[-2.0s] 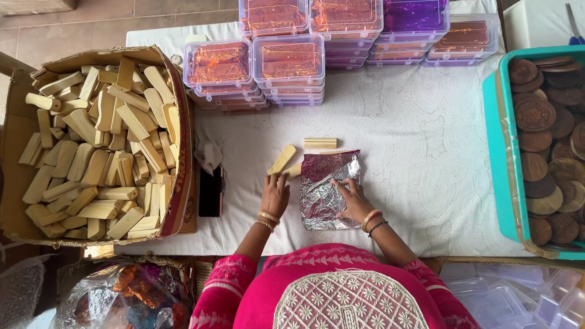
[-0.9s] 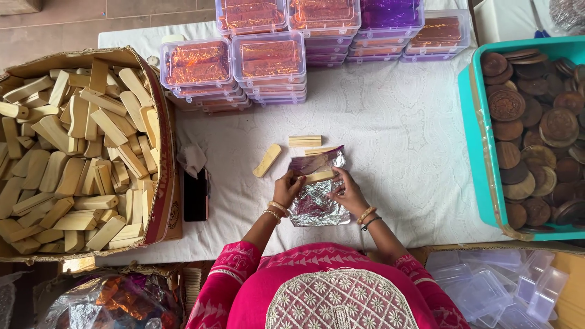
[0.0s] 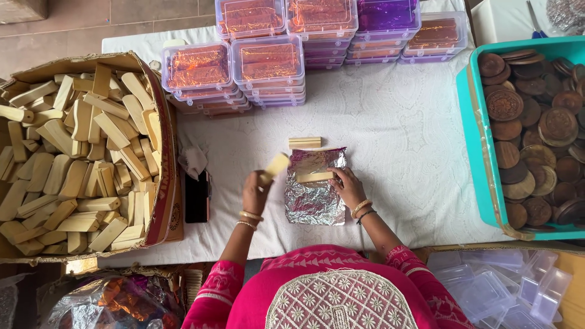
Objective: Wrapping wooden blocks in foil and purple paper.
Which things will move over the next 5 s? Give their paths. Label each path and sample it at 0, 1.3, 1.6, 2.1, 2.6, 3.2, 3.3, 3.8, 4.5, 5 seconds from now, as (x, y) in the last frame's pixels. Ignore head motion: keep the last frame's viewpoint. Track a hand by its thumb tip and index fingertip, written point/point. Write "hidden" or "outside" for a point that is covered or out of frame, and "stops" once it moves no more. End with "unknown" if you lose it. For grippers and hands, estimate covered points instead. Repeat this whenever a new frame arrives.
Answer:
pale wooden block: (274, 168) (318, 182) (318, 182) (317, 181) (319, 183) hidden hidden hidden hidden hidden
left hand: (273, 179)/(265, 172) (292, 180)/(290, 166) (287, 183)/(285, 171) (301, 160)/(301, 157) (303, 183)/(303, 175) (302, 186)/(302, 185) (301, 187)/(302, 186) (317, 189)/(318, 166) (316, 192)/(317, 172) (315, 193)/(313, 165)
right hand: (329, 180)/(329, 169) (325, 189)/(329, 169) (325, 189)/(329, 169) (326, 188)/(329, 169) (330, 187)/(345, 158) (330, 188)/(331, 183) (330, 188)/(332, 184) (333, 190)/(330, 188) (321, 189)/(318, 167) (323, 190)/(319, 170)

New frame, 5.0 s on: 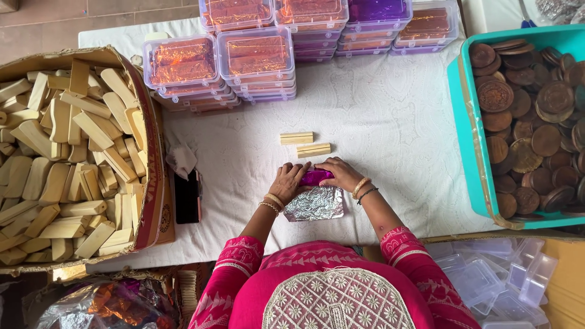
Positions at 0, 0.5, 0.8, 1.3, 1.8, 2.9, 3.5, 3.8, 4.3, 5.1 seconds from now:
left hand: (312, 190)/(309, 162) (308, 190)/(309, 165) (305, 193)/(310, 169) (303, 192)/(307, 171) (299, 193)/(310, 175) (298, 194)/(310, 174) (306, 193)/(311, 174) (309, 209)/(309, 175) (298, 182)/(302, 176) (297, 190)/(299, 185)
right hand: (319, 187)/(315, 166) (321, 187)/(316, 167) (322, 189)/(316, 167) (323, 195)/(316, 170) (323, 194)/(317, 173) (335, 189)/(332, 174) (323, 187)/(324, 180) (319, 184)/(324, 181) (319, 182)/(325, 180) (321, 189)/(320, 175)

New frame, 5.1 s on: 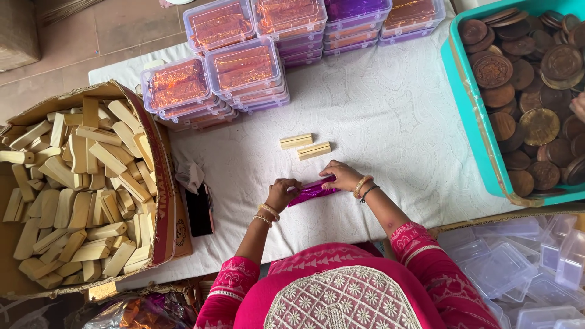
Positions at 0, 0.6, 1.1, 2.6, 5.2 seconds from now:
purple and silver foil sheet: (312, 190) (312, 200) (292, 180) (302, 163) (250, 163)
left hand: (299, 192)/(301, 188) (302, 213)/(304, 191) (281, 190)/(281, 179) (284, 174)/(289, 156) (340, 312)/(362, 281)
right hand: (322, 189)/(320, 176) (324, 209)/(319, 190) (304, 184)/(296, 170) (356, 204)/(356, 195) (481, 226)/(493, 225)

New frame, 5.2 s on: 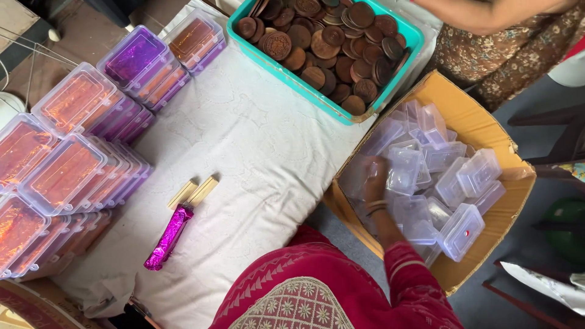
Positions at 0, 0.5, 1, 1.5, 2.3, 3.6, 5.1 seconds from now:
clear plastic box with hinged lid: hidden hidden (378, 151) (212, 212) (188, 226) (226, 210) (212, 216)
crumpled white rag: (110, 292) (110, 292) (110, 292) (110, 292) (184, 221) (244, 188) hidden
left hand: outside/(219, 291) (196, 293)/(186, 284) (183, 283)/(181, 282) (139, 284)/(123, 277) (210, 249)/(204, 243) (218, 242)/(203, 223) (208, 249)/(197, 238)
right hand: (365, 165)/(371, 159) (372, 194)/(385, 185) (346, 172)/(348, 151) (231, 214)/(213, 214) (203, 213)/(197, 206) (248, 194)/(248, 182) (219, 233)/(212, 227)

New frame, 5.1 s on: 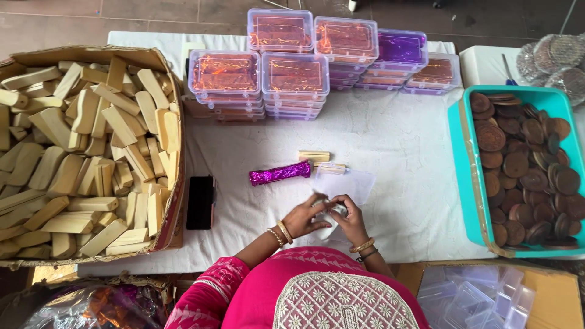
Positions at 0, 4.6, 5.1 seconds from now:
clear plastic box with hinged lid: (340, 196) (347, 181) (347, 181)
purple and silver foil sheet: hidden (86, 328) outside
left hand: (326, 219)/(326, 204) outside outside

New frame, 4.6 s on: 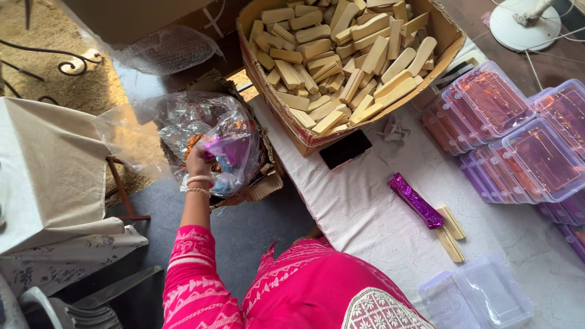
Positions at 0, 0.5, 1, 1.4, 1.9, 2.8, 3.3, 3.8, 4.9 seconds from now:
purple and silver foil sheet: (227, 149) (222, 151) (196, 152) (349, 206) (394, 236) (434, 266) (439, 272) (439, 263) (414, 268)
clear plastic bag of coloured foils: (197, 139) (197, 139) (197, 139) (197, 139) (204, 145) (214, 149) (347, 187) stops
left hand: (199, 144)/(204, 141) (190, 152)/(190, 156) (186, 154)/(186, 155) (368, 250)/(368, 244) (194, 155)/(192, 154) (198, 152)/(194, 152) (424, 265)/(447, 255) (434, 268)/(438, 266) (425, 248)/(436, 245)

